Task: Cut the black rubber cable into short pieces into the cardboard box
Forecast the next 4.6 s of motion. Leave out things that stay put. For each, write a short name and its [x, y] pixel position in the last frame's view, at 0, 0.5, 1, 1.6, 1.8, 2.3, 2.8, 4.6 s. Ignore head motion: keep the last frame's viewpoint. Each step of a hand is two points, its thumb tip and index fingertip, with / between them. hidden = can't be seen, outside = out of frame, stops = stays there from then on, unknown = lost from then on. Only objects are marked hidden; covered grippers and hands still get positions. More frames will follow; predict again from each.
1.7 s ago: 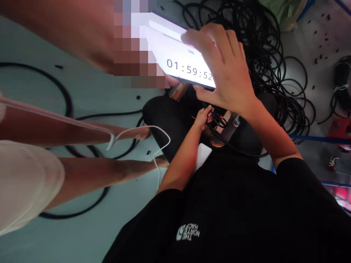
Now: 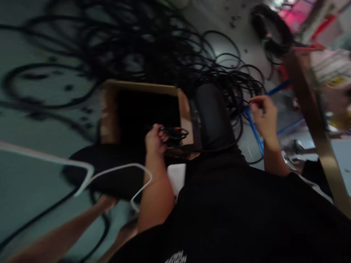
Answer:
black-handled scissors: [172, 134] [166, 134] [168, 138] [158, 143] [188, 145] [253, 113] [231, 59] [164, 92]
long black rubber cable: [184, 150] [179, 146] [164, 144] [151, 146] [154, 148] [163, 138] [136, 117] [104, 101]
left hand: [158, 126]/[160, 129] [149, 121]/[151, 127] [127, 124]/[129, 131] [95, 135]/[112, 139] [90, 143]/[107, 146] [92, 147]/[107, 148] [105, 145]/[104, 147] [134, 137]/[135, 139]
right hand: [250, 103]/[246, 101] [167, 136]/[166, 129] [167, 150]/[169, 137] [154, 154]/[157, 140] [182, 158]/[188, 142] [246, 120]/[258, 110] [229, 78]/[238, 62] [160, 102]/[169, 94]

